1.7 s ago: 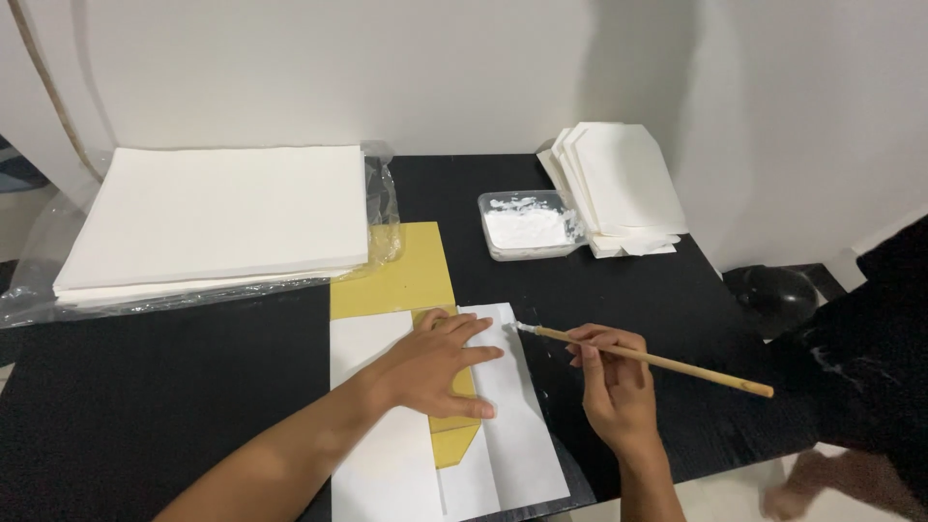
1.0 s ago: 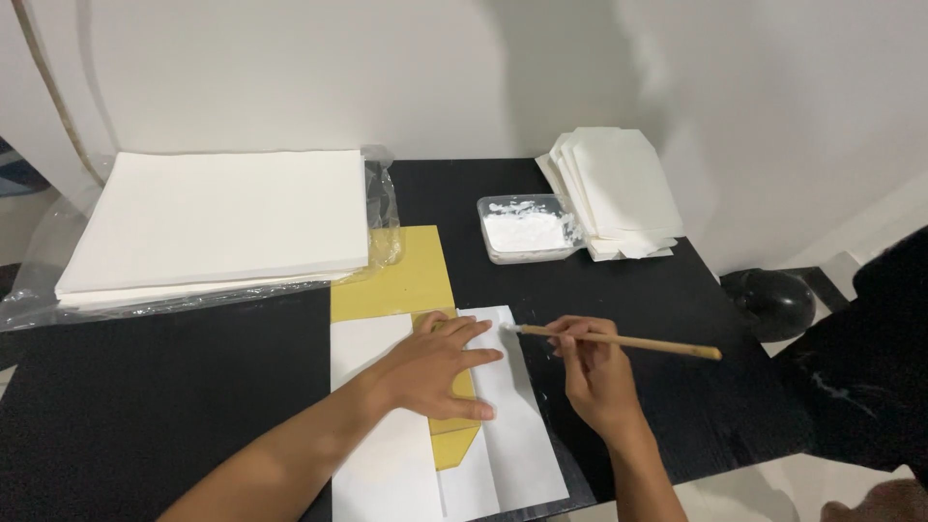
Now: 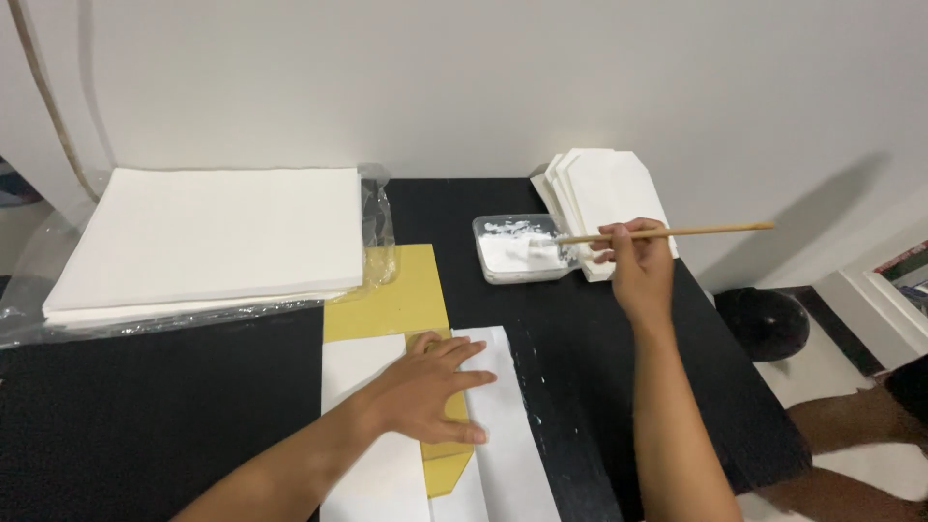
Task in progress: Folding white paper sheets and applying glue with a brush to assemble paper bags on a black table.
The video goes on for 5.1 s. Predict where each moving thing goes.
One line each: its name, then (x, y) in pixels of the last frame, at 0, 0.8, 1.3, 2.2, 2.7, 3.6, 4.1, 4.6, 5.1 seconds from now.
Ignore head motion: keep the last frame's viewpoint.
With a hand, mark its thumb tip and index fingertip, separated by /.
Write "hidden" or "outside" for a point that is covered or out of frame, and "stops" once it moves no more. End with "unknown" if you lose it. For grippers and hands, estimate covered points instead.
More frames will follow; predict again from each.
wooden-handled glue brush: (652, 233) (610, 247) (623, 244) (655, 445) (657, 426) (657, 457) (665, 481) outside outside
left hand: (486, 436)/(497, 380) (486, 433)/(496, 380) (487, 435)/(496, 379) (485, 434)/(496, 378) (484, 433)/(496, 379) (486, 432)/(490, 362) stops
right hand: (621, 227)/(627, 229) (583, 241)/(584, 242) (607, 235)/(609, 239) (600, 424)/(605, 420) (599, 405)/(606, 406) (596, 437)/(603, 431) (600, 469)/(605, 459) (599, 479)/(595, 481) (606, 504)/(610, 507)

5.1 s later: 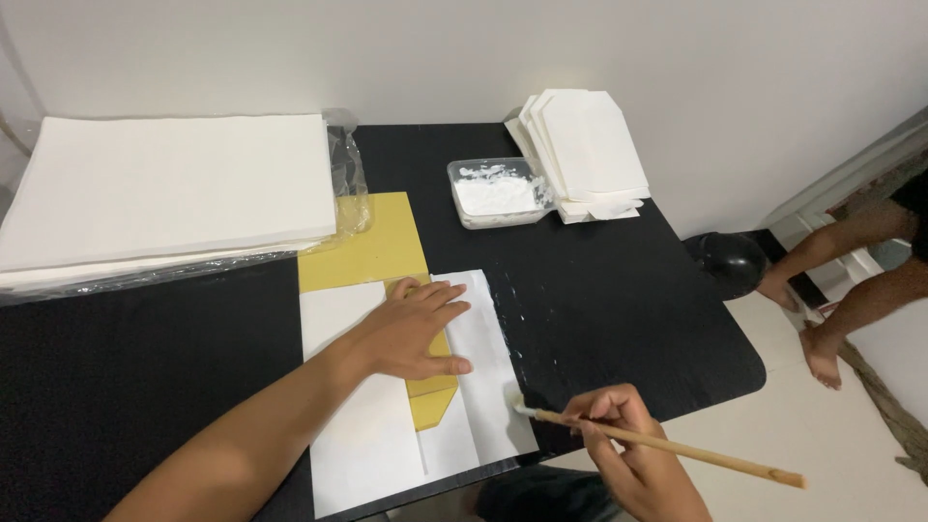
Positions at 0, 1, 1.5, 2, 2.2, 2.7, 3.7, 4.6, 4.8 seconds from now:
wooden-handled glue brush: (660, 444) (667, 447) (744, 410) (621, 181) (615, 192) (606, 193) (672, 348) (717, 488) (683, 464)
right hand: (587, 422)/(591, 424) (586, 429)/(579, 444) (671, 395)/(656, 422) (586, 169)/(571, 180) (582, 179)/(569, 187) (584, 177)/(567, 186) (625, 335)/(607, 348) (634, 453)/(613, 469) (611, 424)/(590, 433)

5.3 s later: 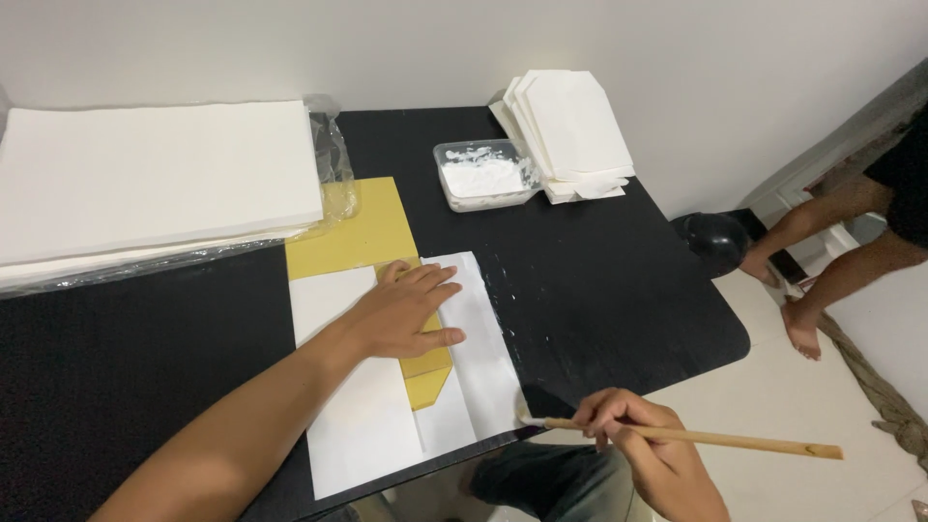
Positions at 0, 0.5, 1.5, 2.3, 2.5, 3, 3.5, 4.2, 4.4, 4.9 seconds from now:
wooden-handled glue brush: (683, 435) (638, 389) (667, 391) (718, 409) (693, 390) (597, 362) (646, 402) (599, 297) (583, 287) (574, 265)
right hand: (605, 417)/(591, 438) (582, 366)/(565, 379) (596, 363)/(584, 383) (630, 410)/(624, 430) (612, 371)/(603, 398) (543, 342)/(541, 357) (578, 393)/(585, 416) (553, 315)/(551, 337) (542, 305)/(540, 324) (531, 279)/(524, 298)

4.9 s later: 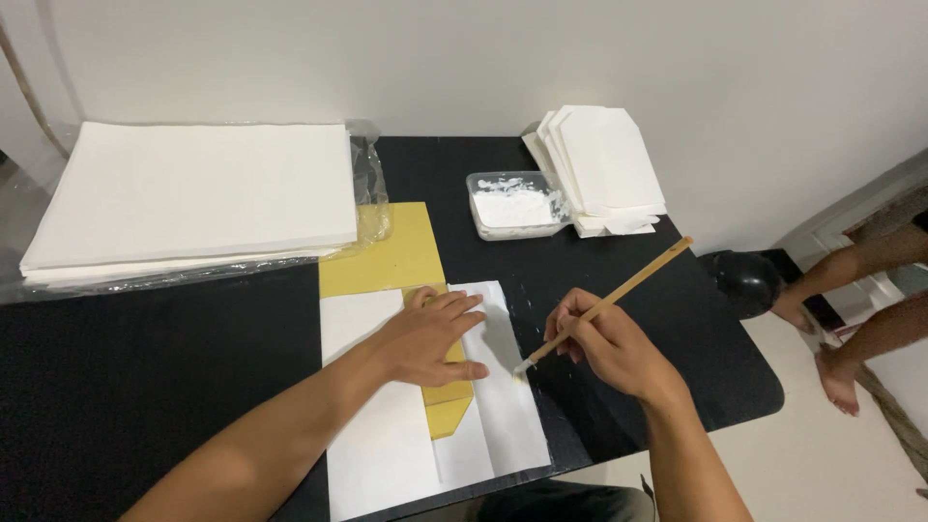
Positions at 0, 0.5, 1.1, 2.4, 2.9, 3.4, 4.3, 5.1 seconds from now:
wooden-handled glue brush: (603, 304) (597, 286) (589, 273) (608, 333) (640, 380) (656, 419) (700, 445) (686, 458)
right hand: (559, 316)/(550, 334) (553, 291)/(544, 307) (545, 271)/(536, 287) (559, 315)/(548, 336) (584, 379)/(575, 399) (598, 413)/(587, 445) (637, 415)/(603, 419) (615, 442)/(600, 468)

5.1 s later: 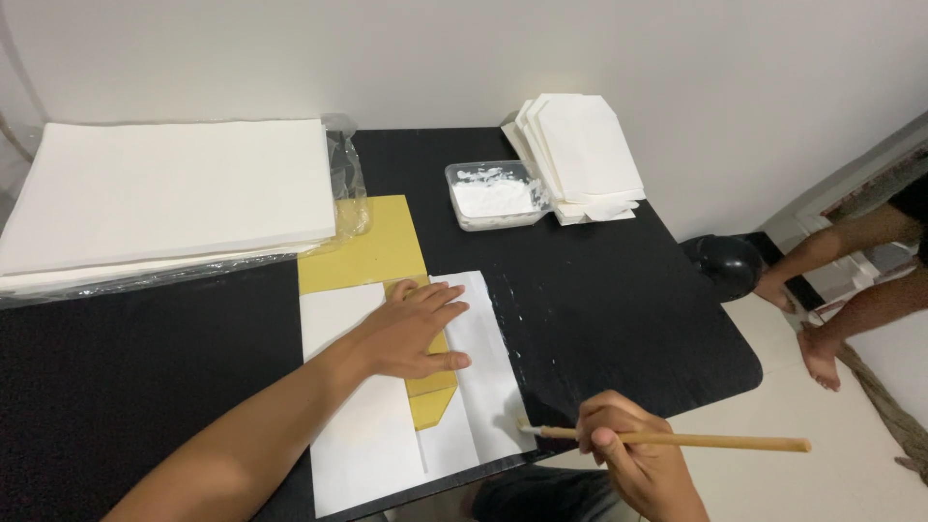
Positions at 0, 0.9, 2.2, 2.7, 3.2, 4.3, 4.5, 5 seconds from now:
wooden-handled glue brush: (666, 438) (624, 348) (578, 284) (570, 271) (554, 251) (567, 300) (569, 310) (594, 321)
right hand: (596, 425)/(584, 452) (576, 363)/(580, 403) (526, 290)/(527, 313) (515, 272)/(522, 295) (502, 250)/(511, 274) (504, 288)/(514, 304) (510, 301)/(518, 318) (534, 325)/(539, 347)

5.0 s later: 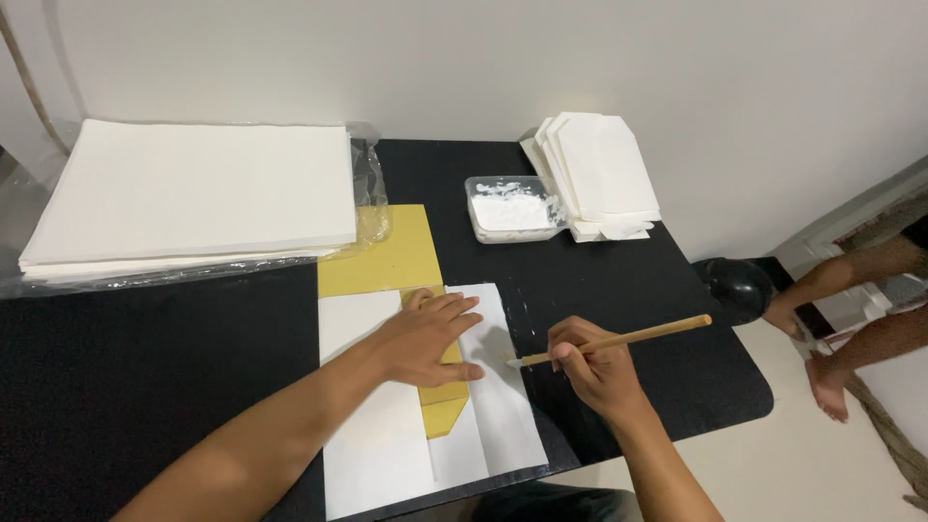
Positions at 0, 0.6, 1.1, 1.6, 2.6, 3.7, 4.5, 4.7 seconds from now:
wooden-handled glue brush: (610, 341) (637, 388) (651, 420) (629, 355) (601, 309) (583, 293) (560, 259) (564, 257)
left hand: (490, 375)/(478, 322) (483, 372)/(484, 317) (483, 371)/(483, 318) (493, 375)/(480, 323) (492, 373)/(478, 320) (493, 371)/(478, 319) (487, 326)/(463, 279) (484, 321)/(462, 279)
right hand: (551, 341)/(553, 363) (584, 398)/(582, 421) (604, 436)/(599, 460) (580, 367)/(581, 396) (545, 309)/(545, 325) (534, 278)/(530, 290) (541, 249)/(563, 225) (545, 246)/(551, 237)

